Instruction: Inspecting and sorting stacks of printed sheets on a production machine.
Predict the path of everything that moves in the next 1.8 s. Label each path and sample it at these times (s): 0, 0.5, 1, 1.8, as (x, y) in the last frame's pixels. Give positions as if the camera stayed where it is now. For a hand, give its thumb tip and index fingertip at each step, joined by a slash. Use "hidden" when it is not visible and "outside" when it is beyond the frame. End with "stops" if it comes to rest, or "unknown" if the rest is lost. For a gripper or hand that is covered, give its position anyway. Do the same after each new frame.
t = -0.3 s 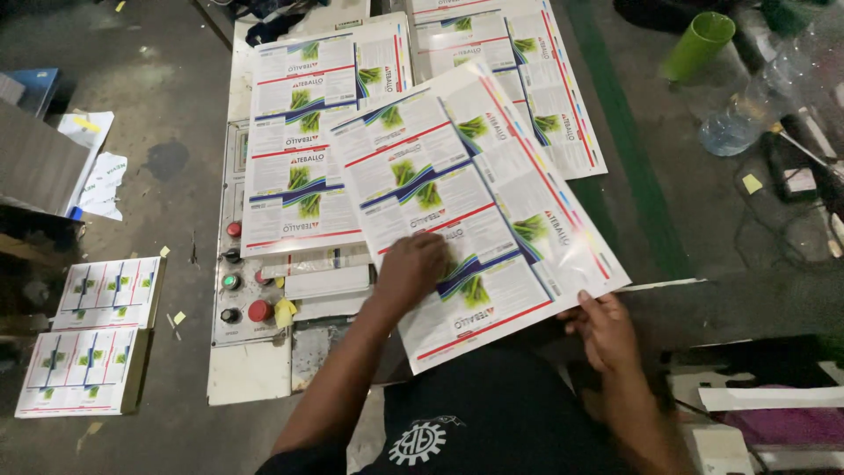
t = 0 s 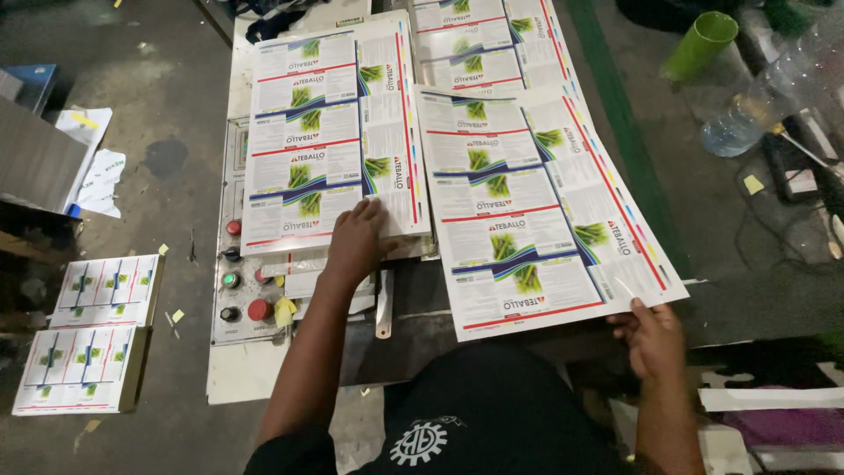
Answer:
printed label sheet: (541, 208) (565, 211) (539, 198) (511, 133)
printed label sheet: (334, 135) (332, 132) (331, 126) (382, 208)
left hand: (397, 244)/(383, 215) (367, 212)/(368, 218) (356, 186)/(343, 195) (477, 288)/(472, 288)
right hand: (634, 301)/(631, 291) (655, 312)/(649, 305) (616, 290)/(611, 288) (508, 299)/(494, 286)

